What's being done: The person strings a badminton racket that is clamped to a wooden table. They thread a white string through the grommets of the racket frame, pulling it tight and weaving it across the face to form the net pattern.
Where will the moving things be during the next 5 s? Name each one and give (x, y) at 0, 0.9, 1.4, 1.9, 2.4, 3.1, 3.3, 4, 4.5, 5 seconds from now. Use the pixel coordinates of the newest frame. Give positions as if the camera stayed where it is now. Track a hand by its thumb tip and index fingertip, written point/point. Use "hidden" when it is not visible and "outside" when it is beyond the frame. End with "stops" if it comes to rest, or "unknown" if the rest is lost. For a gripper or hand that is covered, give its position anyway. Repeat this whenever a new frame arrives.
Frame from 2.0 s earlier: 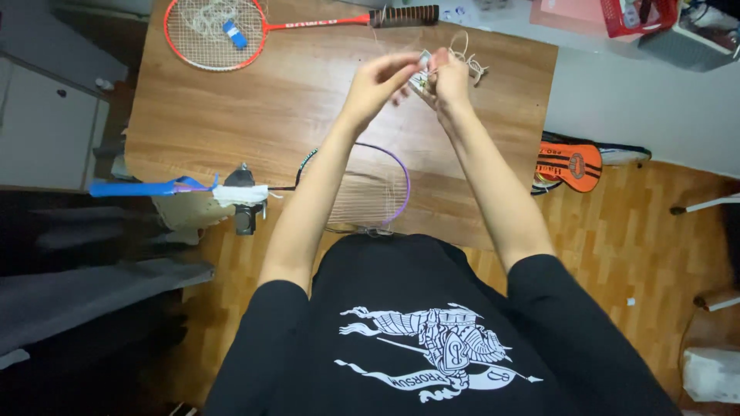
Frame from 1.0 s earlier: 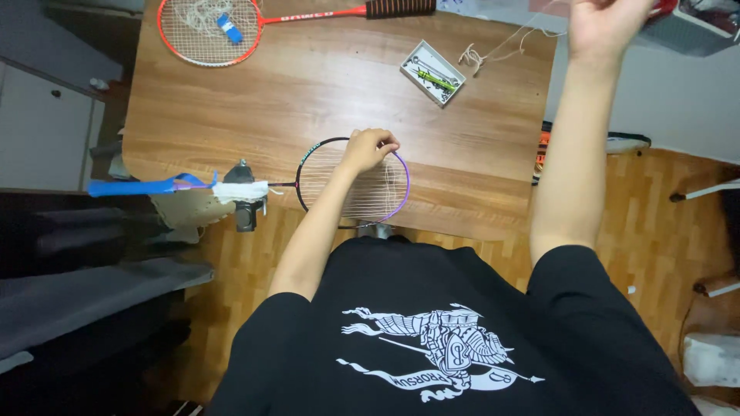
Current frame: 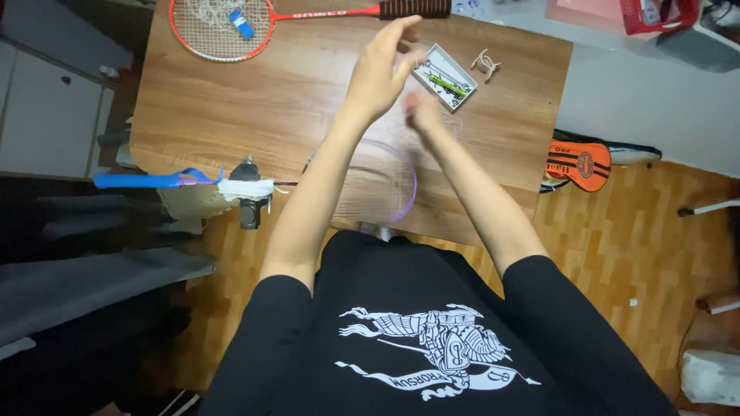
thin white racket string: (434, 116) (500, 99) (460, 121) (486, 107) (466, 121) (464, 125) (467, 122) (469, 124) (485, 98) (464, 114)
left hand: (418, 57)/(412, 33) (420, 151)/(426, 146) (430, 25)/(451, 13) (395, 146)/(399, 150) (392, 147)/(398, 147) (394, 147)/(388, 147) (392, 148)/(387, 148) (401, 60)/(411, 61) (396, 56)/(398, 45) (363, 126)/(362, 136)
right hand: (408, 108)/(401, 109) outside/(673, 13) (412, 129)/(411, 137) (448, 75)/(448, 78) (509, 13)/(500, 28) (411, 137)/(410, 137) (428, 123)/(428, 120) (517, 73)/(518, 74) (446, 119)/(451, 79) (400, 225)/(397, 221)

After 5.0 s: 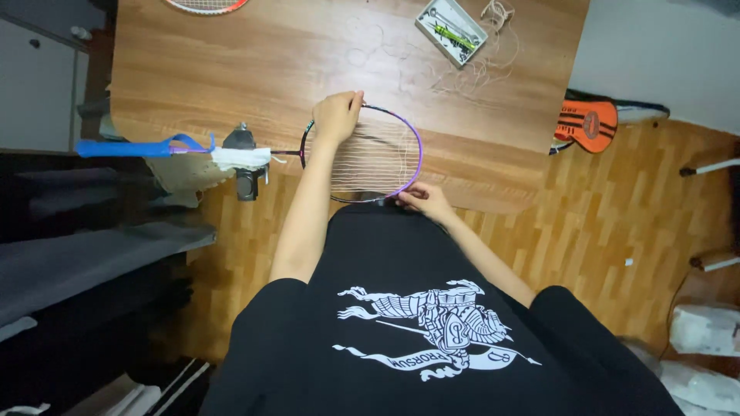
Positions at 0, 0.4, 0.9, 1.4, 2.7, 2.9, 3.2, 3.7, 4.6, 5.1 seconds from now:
thin white racket string: (468, 75) (455, 81) (452, 83) (455, 89) (436, 247) (429, 208) (425, 203) (426, 204) (421, 206) (428, 217)
left hand: (361, 93)/(360, 105) (360, 95)/(358, 109) (359, 98)/(358, 111) (371, 153)/(373, 153) (440, 282)/(443, 281) (423, 248)/(432, 229) (404, 191)/(416, 191) (406, 187)/(414, 186) (403, 169)/(414, 178) (415, 180)/(422, 183)
right hand: (403, 197)/(399, 193) (406, 195)/(401, 193) (409, 190)/(410, 195) (432, 210)/(423, 212) (437, 217)/(430, 210) (436, 218)/(434, 223) (427, 216)/(425, 222) (425, 232)/(419, 226) (429, 217)/(431, 227) (453, 256)/(461, 258)

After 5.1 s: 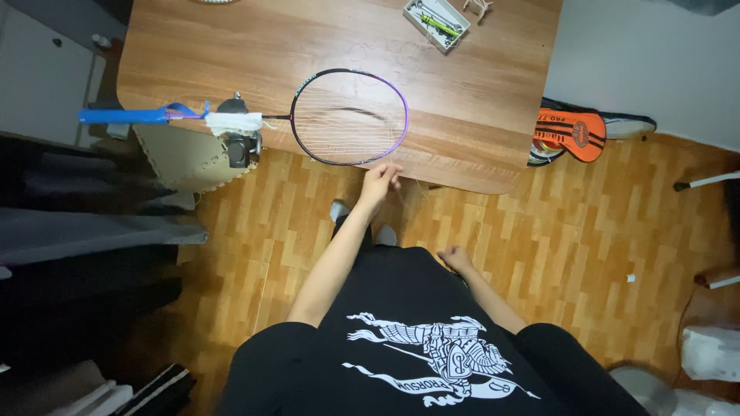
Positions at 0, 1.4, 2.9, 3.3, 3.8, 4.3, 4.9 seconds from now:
thin white racket string: (410, 208) (404, 188) (403, 175) (394, 201) (395, 131) outside (384, 194)
left hand: (395, 165)/(402, 169) (377, 158)/(395, 169) (376, 163)/(389, 167) (377, 160)/(390, 162) (394, 172)/(403, 179) (397, 186)/(399, 199) (376, 227)/(382, 235)
right hand: (437, 252)/(446, 256) (430, 174)/(425, 185) (410, 161)/(405, 165) (422, 186)/(419, 189) (384, 84)/(386, 86) outside (410, 143)/(406, 150)

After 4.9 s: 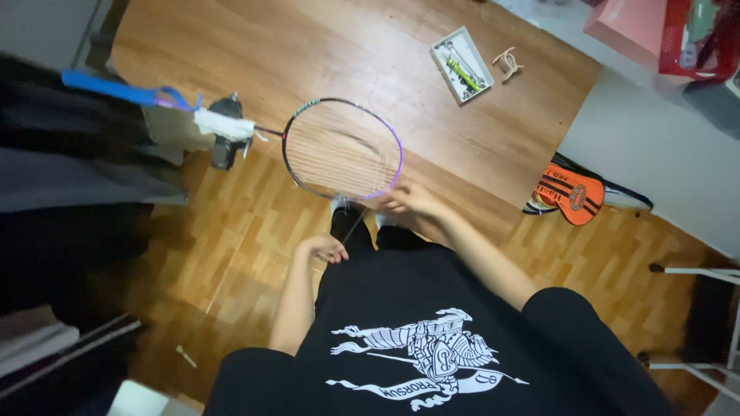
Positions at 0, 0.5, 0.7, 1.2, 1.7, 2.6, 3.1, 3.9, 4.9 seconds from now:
thin white racket string: (356, 225) (359, 216) (353, 242) (345, 202) (349, 218) (333, 228) (353, 210) (343, 217) (337, 241)
left hand: (343, 251)/(347, 259) (348, 213)/(355, 209) (337, 197)/(352, 201) (330, 209)/(336, 216) (349, 224)/(350, 232) (324, 251)/(322, 251) (350, 206)/(354, 217) (342, 202)/(354, 199) (347, 184)/(356, 185)
right hand: (389, 191)/(385, 193) (368, 212)/(368, 224) (360, 266)/(350, 268) (364, 192)/(355, 197) (337, 260)/(329, 248) (354, 200)/(346, 197) (342, 246)/(343, 245) (330, 230)/(333, 237) (325, 268)/(331, 279)

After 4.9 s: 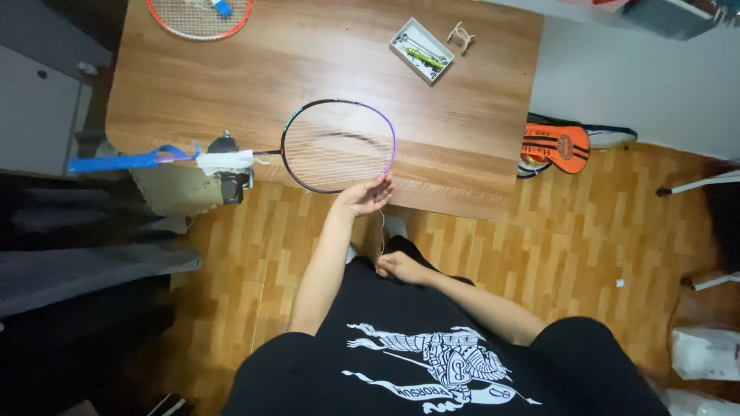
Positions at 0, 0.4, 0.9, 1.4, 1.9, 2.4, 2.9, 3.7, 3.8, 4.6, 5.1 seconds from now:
thin white racket string: (383, 231) (379, 194) (384, 194) (379, 186) (406, 225) (384, 211) (383, 177) (388, 204) (393, 202) (399, 194) (384, 176)
left hand: (379, 173)/(387, 172) (379, 195)/(385, 200) (381, 200)/(386, 205) (366, 177)/(382, 184) (375, 172)/(388, 175) (357, 229)/(357, 231) (358, 180)/(372, 184) (348, 178)/(364, 182) stops
right hand: (377, 261)/(386, 271) (382, 205)/(377, 192) (389, 172)/(386, 180) (399, 166)/(394, 179) (426, 261)/(428, 266) (405, 216)/(407, 211) (398, 171)/(391, 181) (394, 232)/(395, 241) (404, 224)/(408, 236) (436, 190)/(433, 195) (387, 178)/(388, 178)

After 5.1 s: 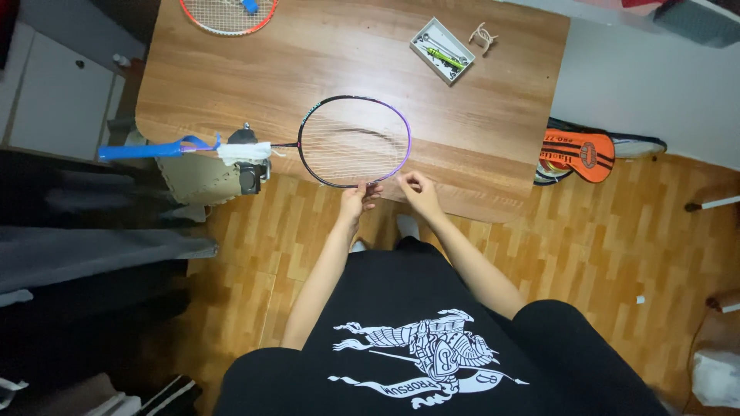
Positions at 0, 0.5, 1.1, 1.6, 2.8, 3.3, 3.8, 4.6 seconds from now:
thin white racket string: (397, 178) (395, 176) (395, 181) (394, 187) (391, 149) (388, 142) (388, 157) (409, 233)
left hand: (363, 178)/(377, 183) (362, 179)/(376, 184) (360, 179)/(373, 183) (360, 176)/(377, 184) (392, 95)/(385, 90) (382, 70)/(391, 72) (385, 108)/(374, 96) (371, 108)/(366, 90)
right hand: (399, 180)/(400, 180) (398, 176)/(399, 182) (409, 167)/(412, 168) (413, 154)/(415, 160) (394, 178)/(389, 184) (392, 180)/(391, 186) (401, 169)/(396, 184) (472, 303)/(474, 310)

